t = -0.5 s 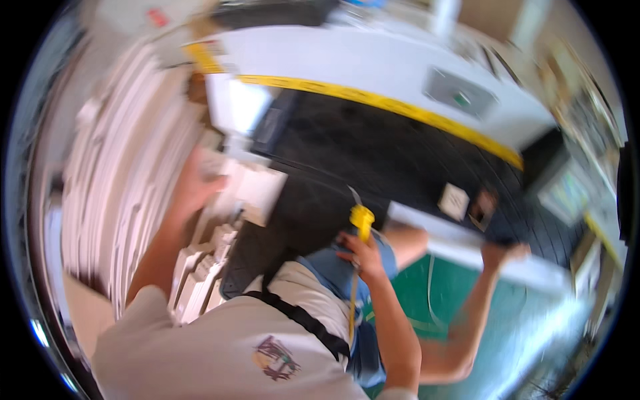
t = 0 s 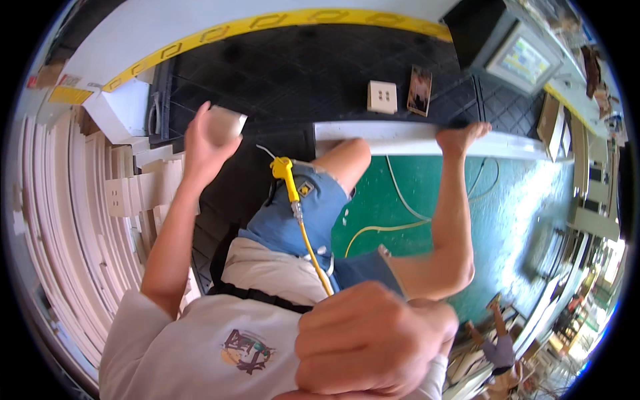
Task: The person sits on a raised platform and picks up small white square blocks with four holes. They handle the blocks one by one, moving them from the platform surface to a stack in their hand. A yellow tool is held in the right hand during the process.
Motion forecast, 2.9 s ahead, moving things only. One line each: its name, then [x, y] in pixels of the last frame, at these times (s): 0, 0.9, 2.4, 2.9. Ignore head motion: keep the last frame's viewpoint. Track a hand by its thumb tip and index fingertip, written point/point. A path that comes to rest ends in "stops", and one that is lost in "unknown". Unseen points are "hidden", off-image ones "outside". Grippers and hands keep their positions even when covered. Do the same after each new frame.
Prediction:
white square block with four holes: [226, 124] [255, 110] [267, 118] [266, 117]
yellow air blow gun: [285, 175] [283, 173] [283, 147] [281, 152]
left hand: [235, 138]/[207, 102] [258, 130]/[238, 100] [268, 139]/[249, 106] [264, 137]/[255, 111]
right hand: [279, 396]/[278, 385] [296, 214]/[317, 201] [282, 157]/[287, 147] [285, 164]/[286, 154]

